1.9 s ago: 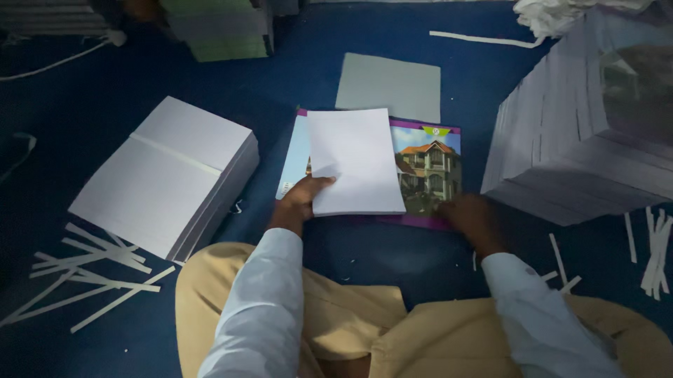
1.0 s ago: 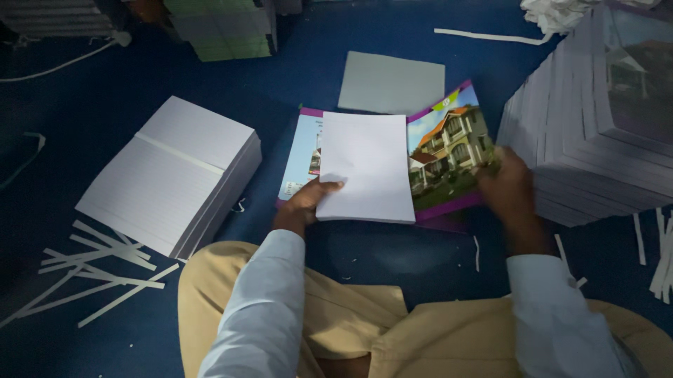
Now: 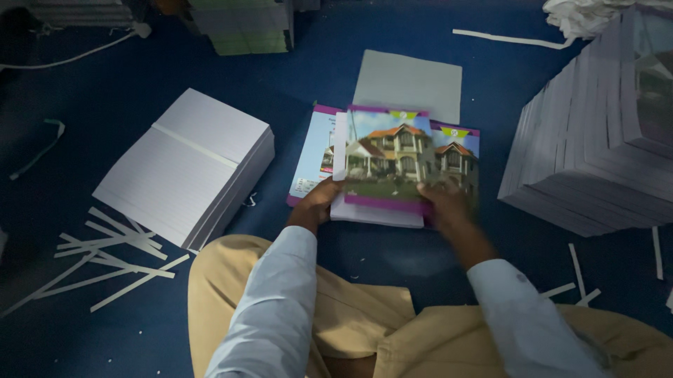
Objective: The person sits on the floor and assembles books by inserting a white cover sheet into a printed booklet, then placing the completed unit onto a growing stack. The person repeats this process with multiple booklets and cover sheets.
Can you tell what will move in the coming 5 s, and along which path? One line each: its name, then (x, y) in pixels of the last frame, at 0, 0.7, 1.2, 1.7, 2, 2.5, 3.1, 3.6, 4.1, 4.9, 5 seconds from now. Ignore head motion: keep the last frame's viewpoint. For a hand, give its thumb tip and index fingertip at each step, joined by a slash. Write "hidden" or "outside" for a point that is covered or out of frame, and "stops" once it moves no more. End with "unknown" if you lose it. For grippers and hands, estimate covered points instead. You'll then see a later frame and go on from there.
block of white lined pages: (379, 171) (378, 173) (378, 174) (378, 173) (378, 173) (378, 173) (381, 163) (407, 168) (414, 166) (443, 151) (443, 152)
front cover with house photo: (389, 158) (381, 168) (381, 168) (380, 168) (380, 168) (380, 168) (382, 159) (408, 163) (416, 161) (447, 142) (447, 142)
light blue back cover with white reverse: (321, 156) (321, 156) (321, 156) (321, 156) (321, 156) (321, 156) (321, 156) (321, 156) (321, 156) (339, 159) (338, 159)
left hand: (349, 180)/(353, 178) (335, 166)/(350, 176) (336, 165)/(347, 174) (335, 163)/(348, 171) (335, 162)/(341, 173) (341, 163)/(347, 170) (359, 182)/(360, 175) (377, 184)/(376, 175) (381, 180)/(380, 173) (376, 212)/(358, 173) (373, 212)/(352, 172)
right hand: (421, 186)/(433, 177) (409, 196)/(431, 179) (405, 197)/(427, 181) (401, 199)/(414, 183) (400, 198)/(419, 178) (400, 200)/(419, 183) (405, 193)/(420, 184) (436, 180)/(430, 182) (437, 177)/(433, 176) (462, 168)/(461, 163) (462, 167)/(462, 162)

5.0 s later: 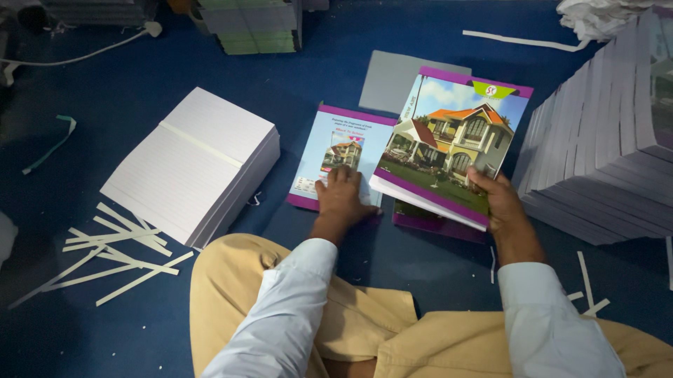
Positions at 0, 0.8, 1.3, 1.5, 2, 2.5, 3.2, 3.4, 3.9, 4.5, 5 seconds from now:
block of white lined pages: (450, 154) (450, 155) (451, 155) (451, 154) (451, 154) (459, 149) (471, 143) (476, 140) (462, 147) (462, 148) (417, 176)
front cover with house photo: (454, 145) (454, 146) (455, 147) (455, 146) (455, 145) (464, 138) (476, 134) (481, 130) (466, 139) (464, 139) (421, 169)
light blue back cover with white reverse: (343, 160) (340, 161) (339, 163) (340, 164) (338, 170) (339, 172) (368, 97) (372, 136) (365, 160) (387, 179) (387, 187)
left hand: (377, 214)/(358, 173) (375, 218)/(356, 168) (377, 216)/(357, 169) (377, 219)/(358, 171) (376, 219)/(363, 183) (361, 173)/(363, 172) (319, 113)/(325, 103) (327, 136)/(335, 127) (337, 164)/(333, 160) (357, 186)/(357, 167) (359, 177)/(361, 177)
right hand: (469, 170)/(469, 164) (470, 171)/(469, 163) (471, 170)/(470, 165) (472, 169)/(469, 164) (472, 169)/(469, 162) (479, 166)/(478, 164) (488, 165)/(486, 163) (490, 163)/(489, 159) (481, 167)/(478, 165) (477, 170)/(475, 164) (443, 187)/(444, 186)

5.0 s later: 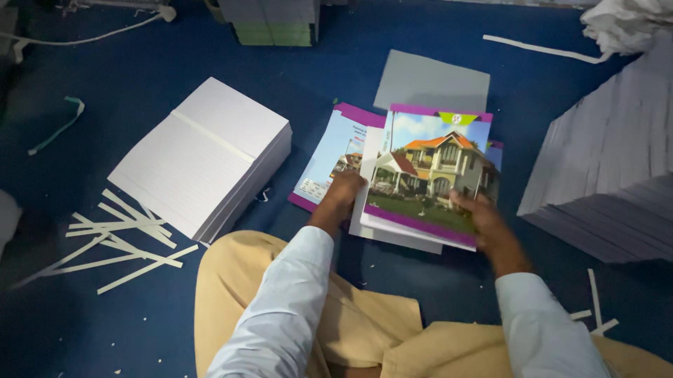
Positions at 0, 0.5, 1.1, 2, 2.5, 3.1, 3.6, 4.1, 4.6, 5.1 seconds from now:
block of white lined pages: (426, 180) (414, 191) (410, 194) (406, 193) (408, 196) (408, 201) (408, 207) (408, 207) (410, 208) (408, 202)
front cover with house photo: (430, 173) (416, 186) (412, 189) (407, 191) (409, 194) (409, 199) (409, 206) (409, 205) (411, 206) (409, 200)
clear plastic sheet: (433, 88) (433, 88) (433, 88) (433, 88) (433, 88) (433, 88) (433, 88) (435, 87) (436, 71) (446, 99)
left hand: (367, 178)/(369, 177) (369, 171)/(375, 177) (377, 180)/(379, 177) (377, 181)/(374, 177) (380, 184)/(379, 180) (379, 188)/(380, 184) stops
right hand: (452, 193)/(452, 192) (440, 197)/(441, 198) (437, 199)/(436, 203) (425, 204)/(450, 196) (428, 207)/(443, 209) (451, 133)/(478, 139) (446, 124)/(487, 138) (440, 131)/(468, 143) (463, 107)/(479, 102) (498, 105)/(506, 90)

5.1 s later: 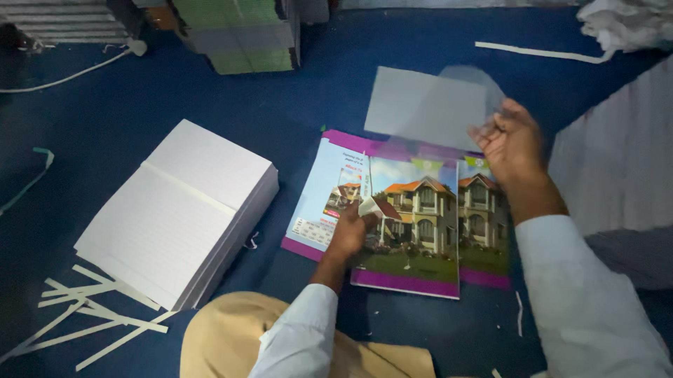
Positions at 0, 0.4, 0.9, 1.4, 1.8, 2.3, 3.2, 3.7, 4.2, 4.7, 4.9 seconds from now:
block of white lined pages: (409, 224) (407, 218) (406, 216) (405, 217) (407, 218) (406, 219) (429, 169) (437, 159) (433, 165) stops
front cover with house photo: (410, 222) (408, 217) (407, 215) (406, 216) (408, 217) (407, 218) (429, 174) (437, 168) (433, 173) stops
clear plastic sheet: (442, 121) (435, 204) (410, 220) (407, 220) (409, 220) (408, 221) (432, 180) (439, 173) (436, 179) stops
left hand: (377, 214)/(378, 208) (377, 211)/(380, 201) (372, 207)/(376, 201) (376, 204)/(375, 201) (374, 205)/(373, 202) (380, 212)/(372, 201) (389, 183)/(383, 165) (389, 179)/(377, 160) (392, 184)/(373, 157) (381, 174)/(369, 156) (381, 179)/(363, 154)
right hand: (497, 116)/(503, 98) (489, 158)/(477, 142) (461, 203)/(457, 189) (453, 201)/(446, 182) (447, 204)/(454, 178) (440, 204)/(453, 189) (457, 184)/(462, 155) (456, 187)/(477, 160) (454, 187)/(469, 166) (461, 182)/(468, 165) (459, 181)/(464, 169)

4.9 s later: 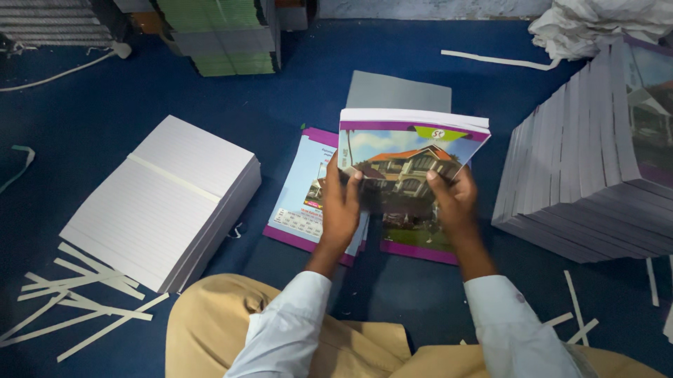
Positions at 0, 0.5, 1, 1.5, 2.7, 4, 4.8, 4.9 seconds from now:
block of white lined pages: (407, 162) (408, 165) (408, 165) (406, 165) (408, 165) (365, 140) (372, 151) (375, 151)
front cover with house photo: (407, 168) (408, 171) (408, 171) (406, 171) (408, 171) (365, 139) (372, 150) (375, 150)
clear plastic sheet: (407, 168) (408, 171) (408, 171) (406, 171) (408, 171) (365, 139) (372, 150) (375, 150)
left hand: (357, 172)/(341, 150) (356, 173)/(342, 151) (362, 173)/(347, 153) (362, 172)/(345, 152) (363, 174)/(348, 160) (332, 159)/(330, 151) (346, 169)/(333, 154) (342, 166)/(330, 150)
right hand: (428, 174)/(434, 163) (431, 171)/(436, 160) (424, 182)/(435, 163) (421, 179)/(441, 159) (420, 179)/(434, 163) (484, 158)/(428, 161) (418, 176)/(417, 162) (424, 175)/(422, 161)

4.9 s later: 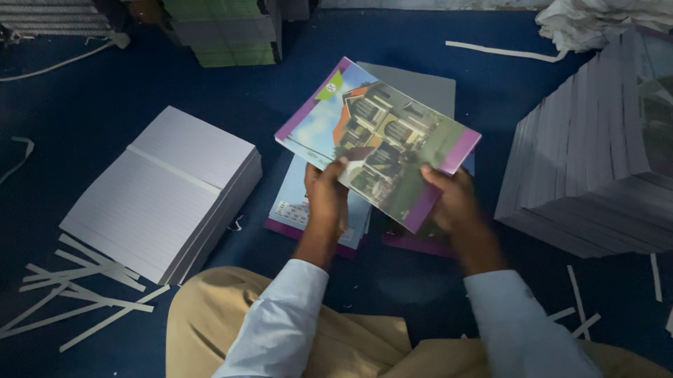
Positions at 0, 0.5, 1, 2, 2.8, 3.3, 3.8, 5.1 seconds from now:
block of white lined pages: (376, 144) (397, 170) (398, 164) (409, 164) (407, 160) (404, 163) (405, 162) (385, 208)
front cover with house photo: (376, 143) (397, 170) (398, 168) (409, 169) (407, 166) (404, 168) (405, 167) (385, 207)
clear plastic sheet: (376, 143) (397, 170) (398, 168) (409, 169) (407, 166) (404, 168) (405, 167) (385, 207)
left hand: (343, 158)/(331, 143) (292, 125)/(310, 144) (336, 160)/(337, 154) (345, 167)/(335, 147) (344, 162)/(335, 149) (344, 164)/(332, 151) (344, 161)/(331, 147) (339, 180)/(329, 179)
right hand: (427, 168)/(425, 154) (454, 179)/(442, 169) (445, 177)/(445, 163) (456, 173)/(464, 160) (450, 171)/(462, 160) (448, 172)/(460, 157) (448, 172)/(454, 165) (431, 209)/(430, 197)

